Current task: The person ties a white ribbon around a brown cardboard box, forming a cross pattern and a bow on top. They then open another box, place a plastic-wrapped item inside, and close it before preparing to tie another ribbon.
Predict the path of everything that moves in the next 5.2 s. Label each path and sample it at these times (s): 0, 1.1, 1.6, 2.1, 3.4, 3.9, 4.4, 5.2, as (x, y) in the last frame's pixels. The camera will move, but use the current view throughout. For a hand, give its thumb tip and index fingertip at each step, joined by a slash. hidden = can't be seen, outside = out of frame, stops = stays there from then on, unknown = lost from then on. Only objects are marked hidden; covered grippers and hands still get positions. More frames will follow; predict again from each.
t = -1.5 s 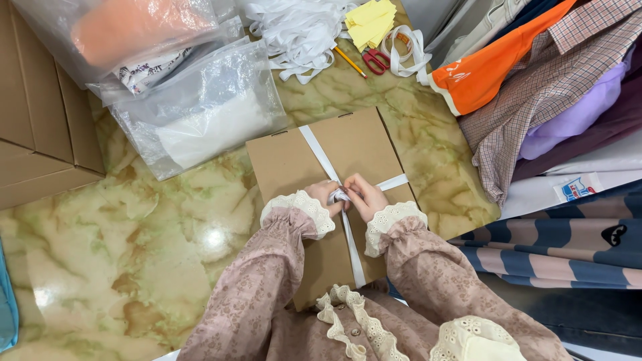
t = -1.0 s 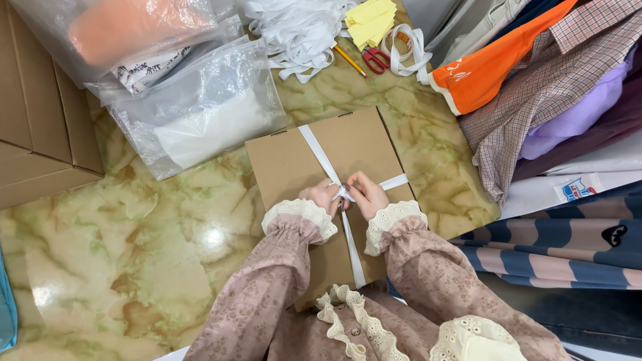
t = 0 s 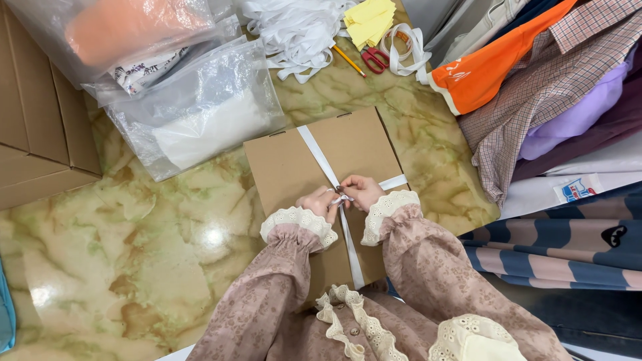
brown cardboard box with ribbon: (327, 201) (327, 201) (327, 201) (327, 201) (338, 204) (337, 222) (323, 226) (281, 224)
white ribbon: (340, 196) (341, 197) (340, 199) (341, 201) (343, 199) (338, 217) (319, 216) (286, 211)
left hand: (340, 202)/(339, 203) (339, 197)/(335, 207) (330, 188)/(331, 202) (321, 197)/(320, 203) (290, 243)/(267, 237) (279, 237)/(266, 250) (253, 227)/(232, 224) (239, 278)/(208, 270)
right hand: (343, 189)/(341, 188) (343, 204)/(350, 203) (350, 204)/(354, 208) (364, 203)/(368, 206) (397, 185)/(403, 186) (397, 218)/(402, 230) (364, 260)/(375, 255) (360, 185)/(375, 175)

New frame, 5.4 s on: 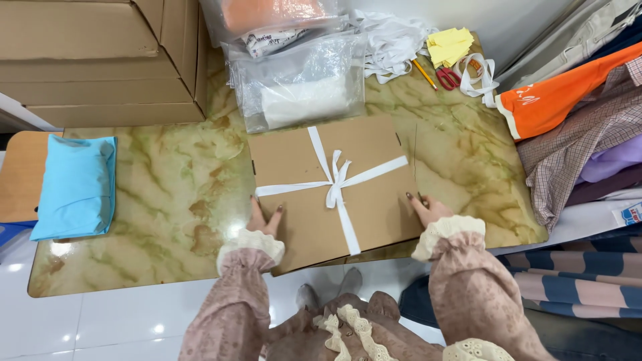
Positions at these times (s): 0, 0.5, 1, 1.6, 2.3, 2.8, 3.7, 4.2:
brown cardboard box with ribbon: (336, 189) (325, 190) (319, 184) (316, 182) (368, 180) (435, 166) (474, 150) (480, 145)
white ribbon: (336, 183) (324, 185) (318, 179) (316, 177) (371, 176) (437, 163) (473, 146) (481, 139)
left hand: (282, 207)/(251, 198) (275, 209)/(244, 199) (270, 206)/(238, 191) (269, 211)/(235, 192) (323, 216)/(296, 194) (397, 195)/(367, 173) (422, 184)/(395, 156) (362, 179)/(341, 163)
right hand: (408, 195)/(419, 198) (382, 195)/(402, 191) (378, 196)/(398, 185) (381, 200)/(398, 187) (437, 198)/(452, 190) (495, 181)/(510, 181) (489, 176)/(511, 168) (416, 152)/(427, 137)

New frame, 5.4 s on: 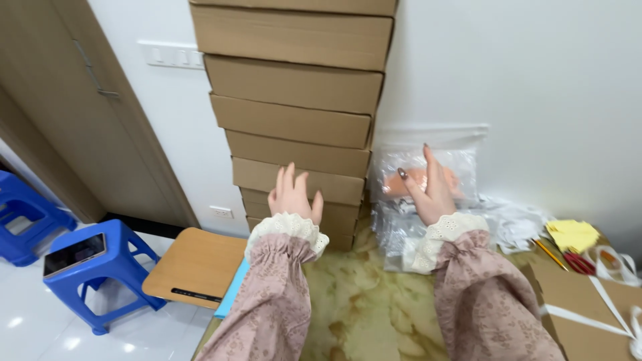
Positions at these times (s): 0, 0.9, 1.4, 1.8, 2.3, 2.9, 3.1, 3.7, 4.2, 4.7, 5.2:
plain brown cardboard box: (296, 6) (296, 6) outside outside outside outside (267, 9) (297, 66) (360, 167) (415, 346) (372, 346)
left hand: (317, 195)/(305, 176) outside outside outside outside outside outside (141, 47)/(169, 40) (212, 189)/(226, 154) (326, 360)/(318, 326) (299, 341)/(295, 329)
right hand: (402, 179)/(423, 148) outside outside outside outside outside outside (406, 74)/(402, 66) (502, 238)/(517, 193) outside outside

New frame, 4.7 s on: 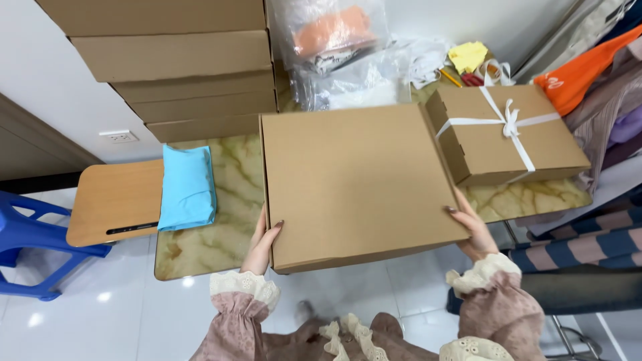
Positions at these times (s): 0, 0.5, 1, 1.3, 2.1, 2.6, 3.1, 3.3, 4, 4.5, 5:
plain brown cardboard box: (359, 186) (325, 201) (317, 192) (319, 193) (316, 203) (316, 202) (309, 192) (306, 170) (294, 167) (274, 143) (269, 131)
left hand: (285, 220)/(269, 198) (258, 219)/(251, 213) (257, 234)/(248, 233) (257, 245)/(248, 249) (254, 242)/(243, 257) (249, 240)/(234, 255) (216, 149)/(197, 183) (222, 115)/(168, 96) (194, 139)/(192, 149) (182, 97)/(147, 74) (223, 90)/(178, 64)
right hand: (453, 212)/(456, 186) (396, 203)/(400, 186) (377, 207)/(387, 199) (382, 220)/(394, 219) (375, 219)/(390, 215) (378, 220)/(398, 209) (446, 113)/(427, 117) (415, 104)/(420, 79) (383, 99)/(389, 104) (338, 58)/(360, 35) (357, 75)/(370, 54)

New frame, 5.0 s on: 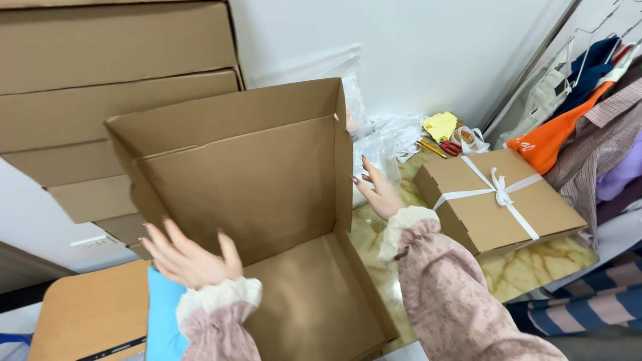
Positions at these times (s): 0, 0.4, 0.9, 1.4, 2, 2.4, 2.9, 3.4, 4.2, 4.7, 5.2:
white item in clear plastic bag: (371, 165) (371, 165) (365, 169) (367, 168) (387, 160) (383, 167) (395, 162) (440, 152) (306, 295) (286, 288) (278, 284)
left hand: (222, 230)/(172, 219) (384, 225)/(382, 215) (376, 208)/(354, 198) (369, 200)/(353, 193) (354, 185)/(332, 184) (345, 182)/(331, 187) (360, 178)/(355, 184) (402, 177)/(400, 187) (243, 309)/(241, 318) (228, 296)/(227, 303) (227, 294)/(218, 296)
right hand: (356, 180)/(364, 157) (403, 165)/(409, 155) (380, 151)/(384, 147) (379, 152)/(383, 150) (410, 144)/(410, 141) (412, 155)/(410, 150) (421, 147)/(418, 146) (463, 132)/(458, 128) (341, 244)/(342, 239) (325, 241)/(333, 239) (315, 245)/(322, 236)

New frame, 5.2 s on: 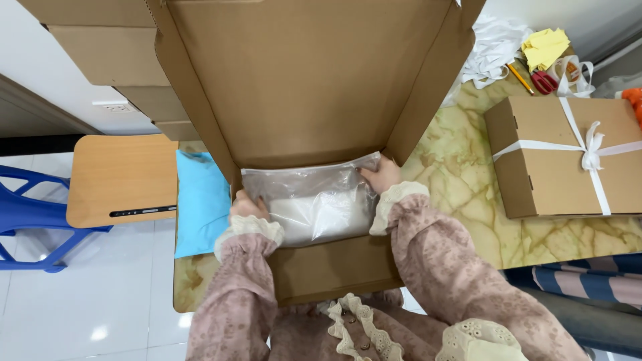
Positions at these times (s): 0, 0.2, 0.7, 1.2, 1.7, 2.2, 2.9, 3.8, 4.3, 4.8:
plain brown cardboard box: (316, 158) (316, 158) (316, 158) (314, 161) (316, 177) (327, 238) (343, 267) (327, 241) (344, 247) (381, 202)
left hand: (259, 200)/(248, 200) (281, 202)/(256, 179) (302, 205)/(283, 190) (228, 136)/(188, 127) (221, 175)/(217, 185) (245, 279)/(201, 264) outside/(244, 327) (267, 300)/(233, 280) (271, 302)/(236, 269) (236, 241)/(238, 210)
right hand: (359, 169)/(368, 161) (354, 177)/(369, 143) (339, 199)/(342, 177) (411, 99)/(430, 88) (429, 150)/(429, 153) (430, 209)/(439, 185) (457, 310)/(447, 275) (393, 270)/(410, 242) (449, 249)/(454, 226) (556, 191)/(535, 196)

